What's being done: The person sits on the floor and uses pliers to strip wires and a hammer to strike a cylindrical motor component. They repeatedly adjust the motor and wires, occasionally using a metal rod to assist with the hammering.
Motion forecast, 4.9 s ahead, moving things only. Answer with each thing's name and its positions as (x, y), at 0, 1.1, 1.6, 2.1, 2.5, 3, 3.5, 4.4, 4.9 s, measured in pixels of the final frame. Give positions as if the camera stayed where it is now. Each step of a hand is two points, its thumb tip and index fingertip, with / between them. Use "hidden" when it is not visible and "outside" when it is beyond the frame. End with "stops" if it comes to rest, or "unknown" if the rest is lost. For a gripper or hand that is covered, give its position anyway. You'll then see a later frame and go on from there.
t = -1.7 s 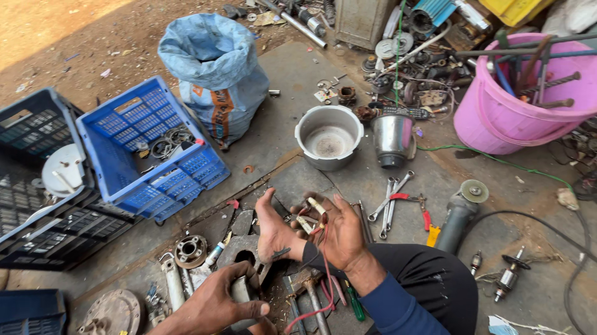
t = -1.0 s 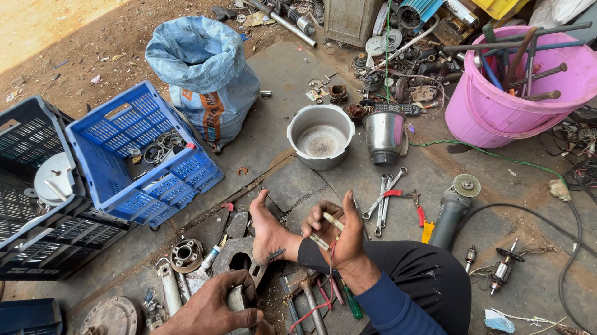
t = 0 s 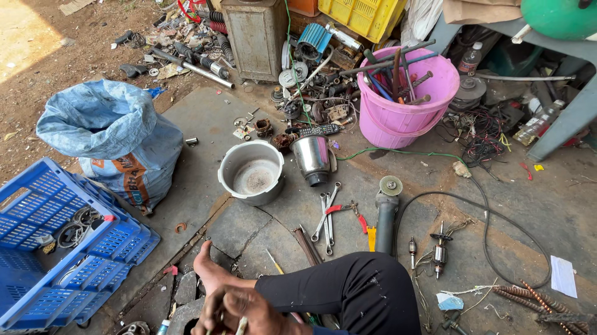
copper field coil with white sleeves and red leads: (229, 325) (269, 238) (412, 219) (482, 258) (445, 244) (350, 255) (288, 287) (267, 298) outside
left hand: (202, 280)/(225, 273) (200, 249)/(206, 248) (202, 243)/(201, 237) (199, 245)/(199, 237) (193, 261)/(192, 252) outside/(232, 318) outside/(221, 325) (260, 280)/(264, 281) outside
right hand: (226, 260)/(215, 292) (270, 226)/(268, 213) (427, 232)/(414, 207) (472, 268)/(491, 245) (442, 260)/(457, 236) (360, 275)/(360, 236) (298, 290)/(287, 276) (305, 268)/(296, 288) (292, 306)/(288, 333)

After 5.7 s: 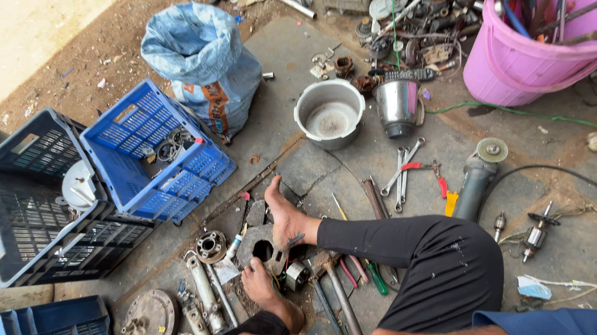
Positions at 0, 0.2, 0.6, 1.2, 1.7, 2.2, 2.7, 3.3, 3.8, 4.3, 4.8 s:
copper field coil with white sleeves and red leads: (307, 267) (303, 262) (299, 255) (227, 262) (227, 275) (228, 278) (235, 266) (251, 269) (249, 267) (245, 268) (241, 259)
pliers with pink and red handles: (351, 267) (351, 267) (345, 263) (337, 255) (359, 274) (328, 271) (297, 275) (297, 268) (296, 270) (290, 267) (289, 267)
left hand: (288, 273)/(284, 273) (271, 264)/(267, 263) (265, 261)/(259, 249) (232, 269)/(236, 244) (241, 285)/(243, 254) (240, 274)/(237, 246) (248, 291)/(239, 236) (258, 280)/(254, 252) (268, 284)/(247, 253) (271, 286)/(235, 246) (250, 265)/(229, 242)
right hand: (265, 238)/(278, 179) (265, 238)/(281, 181) (257, 218)/(275, 189) (262, 222)/(269, 178) (342, 271)/(352, 272) (348, 303)/(332, 280) (324, 318)/(296, 292) (317, 317)/(301, 272) (302, 314)/(290, 284) (286, 306)/(284, 282) (273, 307)/(284, 300)

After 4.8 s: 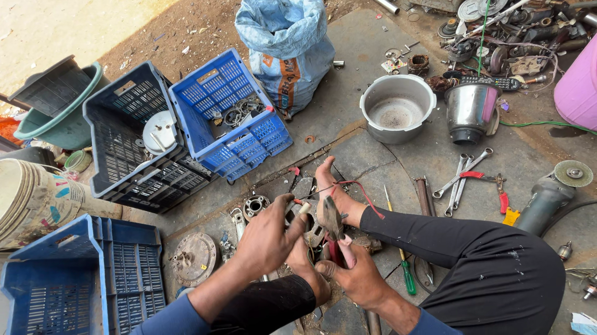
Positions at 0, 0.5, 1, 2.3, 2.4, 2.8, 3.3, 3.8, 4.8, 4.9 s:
copper field coil with white sleeves and red leads: (300, 213) (299, 215) (304, 219) (304, 223) (303, 223) (293, 219) (299, 216) (311, 224) (323, 229) (319, 229)
pliers with pink and red handles: (336, 236) (339, 233) (339, 237) (333, 238) (329, 238) (342, 241) (340, 243) (370, 258) hidden hidden
left hand: (307, 220)/(291, 197) (311, 238)/(306, 196) (295, 208)/(314, 213) (291, 208)/(317, 225) (285, 203)/(315, 224) (275, 202)/(306, 211) (281, 202)/(305, 206) (299, 222)/(310, 222) (320, 251)/(315, 246) (320, 252)/(312, 244)
right hand: (318, 265)/(327, 264) (335, 253)/(337, 250) (332, 255)/(334, 243) (325, 261)/(325, 262) (325, 263)/(326, 265) (346, 256)/(329, 248) (343, 263)/(343, 261) (387, 275)/(392, 274) (326, 233)/(327, 228) (327, 233)/(327, 227)

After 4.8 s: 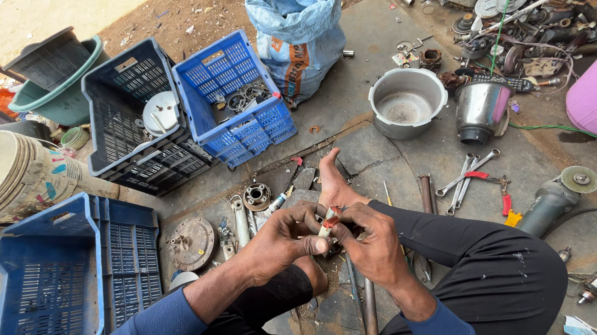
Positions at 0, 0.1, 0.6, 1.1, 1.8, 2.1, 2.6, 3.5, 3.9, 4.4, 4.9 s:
copper field coil with white sleeves and red leads: (328, 222) (325, 222) (337, 233) (338, 232) (332, 229) (328, 229) (324, 218) (322, 218) (320, 226) (318, 223) (317, 218)
pliers with pink and red handles: hidden hidden (389, 280) (389, 280) (389, 280) (389, 280) (389, 280) (389, 280) (389, 280) (389, 280) (388, 266)
left hand: (325, 245)/(319, 239) (326, 245)/(317, 237) (338, 267)/(331, 215) (335, 264)/(334, 217) (339, 251)/(328, 213) (334, 247)/(330, 216) (325, 231)/(327, 204) (312, 219)/(322, 200) (311, 214)/(329, 207) (324, 241)/(326, 220) (322, 242)/(326, 223)
right hand: (331, 227)/(332, 221) (332, 227)/(332, 221) (339, 223)/(335, 216) (343, 221)/(340, 215) (322, 232)/(333, 213) (326, 222)/(333, 212) (333, 210)/(331, 205) (343, 210)/(336, 202) (369, 247)/(364, 241) (371, 251)/(366, 241) (335, 226)/(356, 202)

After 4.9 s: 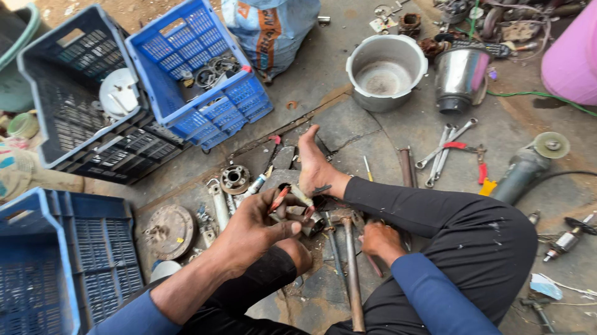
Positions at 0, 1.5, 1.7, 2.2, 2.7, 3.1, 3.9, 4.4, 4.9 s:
copper field coil with white sleeves and red leads: (292, 203) (298, 204) (300, 208) (299, 209) (299, 214) (305, 214) (300, 211) (296, 212) (297, 216)
pliers with pink and red handles: (368, 244) (329, 298) (329, 295) (329, 291) (334, 288) (336, 285) (335, 290) (331, 284) (337, 285)
left hand: (298, 229)/(302, 208) (298, 225)/(298, 218) (298, 232)/(290, 221) (302, 234)/(306, 188) (303, 244)/(304, 193) (309, 248)/(311, 195) (301, 240)/(308, 190) (290, 231)/(302, 198) (295, 240)/(303, 204)
right hand: (314, 207)/(334, 181) (330, 287)/(305, 268) (327, 286)/(305, 275) (331, 285)/(308, 269) (326, 284)/(311, 267) (330, 287)/(311, 266) (326, 293)/(307, 277) (326, 289)/(306, 275) (342, 292)/(327, 278)

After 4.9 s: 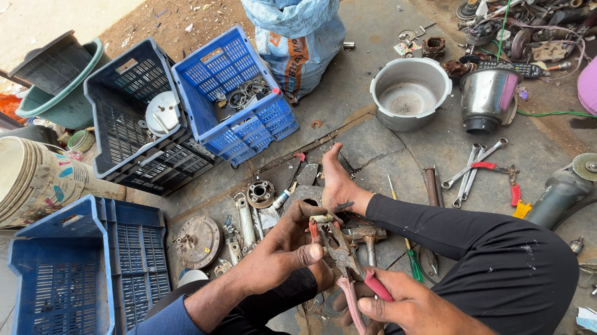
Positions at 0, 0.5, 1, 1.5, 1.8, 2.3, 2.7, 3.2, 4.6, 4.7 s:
copper field coil with white sleeves and red leads: (322, 225) (322, 225) (320, 224) (321, 232) (319, 231) (319, 236) (323, 245) (323, 242) (321, 231) (317, 231)
pliers with pink and red handles: (348, 266) (346, 265) (346, 265) (382, 240) (368, 254) (365, 268) (369, 268) (366, 267) (360, 272) (359, 272)
left hand: (319, 246)/(329, 215) (320, 250)/(329, 214) (322, 249)/(326, 211) (303, 226)/(327, 215) (297, 218)/(326, 212) (326, 264)/(330, 208) (317, 268)/(334, 220) (323, 263)/(330, 214) (324, 248)/(314, 211) (324, 248)/(314, 211)
right hand: (365, 304)/(351, 290) (358, 298)/(344, 284) (353, 291)/(341, 289) (382, 267)/(368, 259) (374, 282)/(360, 271) (377, 302)/(363, 283) (378, 300)/(364, 280) (376, 296)/(363, 278) (368, 299)/(354, 290) (369, 299)/(355, 288)

